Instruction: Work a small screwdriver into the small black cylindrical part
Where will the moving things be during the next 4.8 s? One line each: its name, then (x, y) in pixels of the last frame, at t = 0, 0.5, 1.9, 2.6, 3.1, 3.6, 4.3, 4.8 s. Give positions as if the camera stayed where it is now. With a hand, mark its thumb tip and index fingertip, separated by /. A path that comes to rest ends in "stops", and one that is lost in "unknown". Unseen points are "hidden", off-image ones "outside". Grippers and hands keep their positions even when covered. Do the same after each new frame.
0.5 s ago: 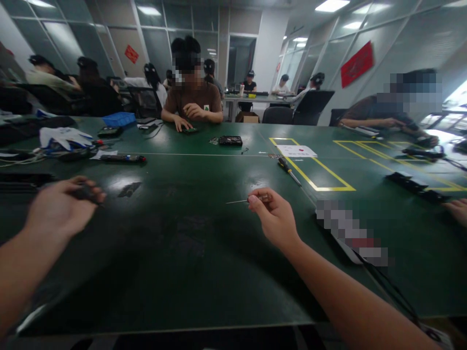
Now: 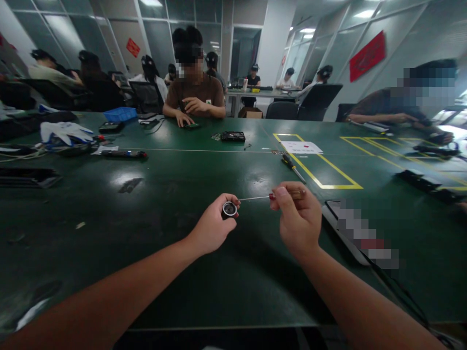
small screwdriver with clear and red handle: (277, 195) (269, 207) (256, 204) (255, 201) (256, 195) (254, 198) stops
black cylindrical part with silver rim: (229, 210) (230, 213) (224, 208) (222, 205) stops
left hand: (234, 223)/(239, 206) (239, 223)/(240, 207) (229, 215)/(234, 198) (224, 210)/(231, 194) stops
right hand: (278, 187)/(274, 194) (268, 202)/(265, 209) (252, 202)/(250, 204) (253, 199)/(250, 200) (258, 189)/(256, 192) (253, 194)/(250, 196) (256, 191)/(253, 194) (250, 196)/(248, 197)

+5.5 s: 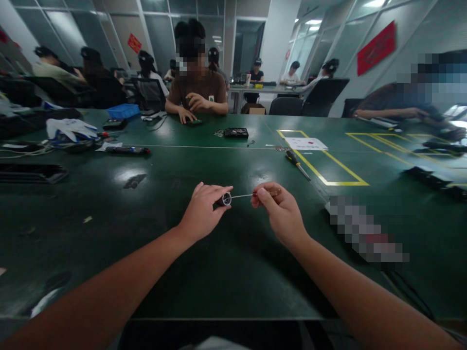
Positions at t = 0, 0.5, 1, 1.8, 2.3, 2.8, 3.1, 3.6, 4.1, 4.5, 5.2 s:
right hand: (258, 190)/(255, 193) (256, 193)/(254, 195) (254, 194)/(251, 195) (256, 191)/(254, 194) (264, 184)/(261, 189) (256, 192)/(254, 194) (256, 192)/(253, 195) (265, 185)/(261, 188) (257, 194)/(255, 195) (253, 200)/(250, 199) (254, 198)/(251, 198)

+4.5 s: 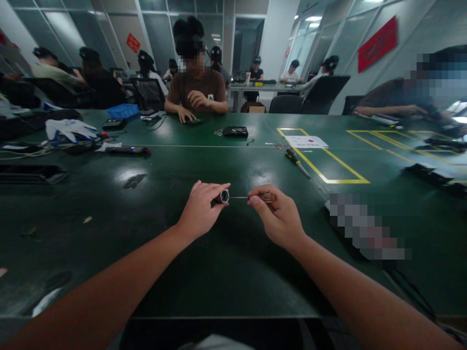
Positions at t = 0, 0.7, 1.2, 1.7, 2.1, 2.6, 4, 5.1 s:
left hand: (224, 202)/(230, 186) (227, 204)/(232, 186) (228, 211)/(237, 199) (227, 205)/(232, 192) (227, 205)/(232, 191) (226, 204)/(232, 189) (226, 204)/(230, 188) (228, 206)/(237, 192)
right hand: (252, 198)/(249, 198) (253, 196)/(250, 196) (248, 196)/(246, 196) (258, 185)/(255, 188) (252, 191)/(250, 192) (259, 183)/(257, 188) (255, 188)/(254, 190) (261, 184)/(258, 188)

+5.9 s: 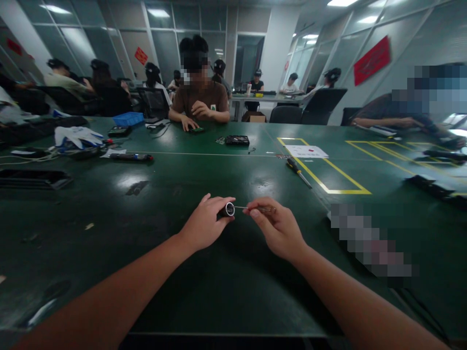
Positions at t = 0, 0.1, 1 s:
left hand: (231, 215)/(236, 200) (230, 216)/(238, 202) (221, 215)/(226, 200)
right hand: (251, 212)/(247, 209) (252, 207)/(249, 207) (259, 199)/(257, 201)

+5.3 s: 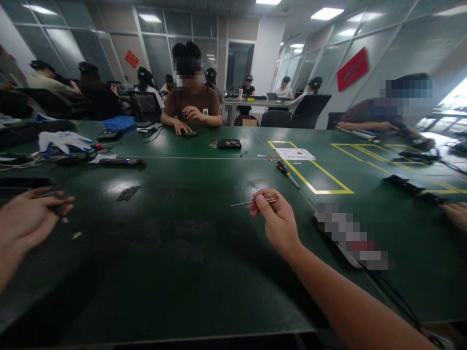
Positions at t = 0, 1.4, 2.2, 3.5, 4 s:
small screwdriver with clear and red handle: (257, 201) (257, 212) (252, 216) (254, 205) (249, 212)
black cylindrical part with silver rim: hidden (223, 223) (222, 221) (217, 215) (217, 216)
right hand: (258, 197)/(255, 199) (256, 208)/(251, 212) (249, 215)/(245, 217) (255, 200)/(252, 203) (249, 210)/(244, 212)

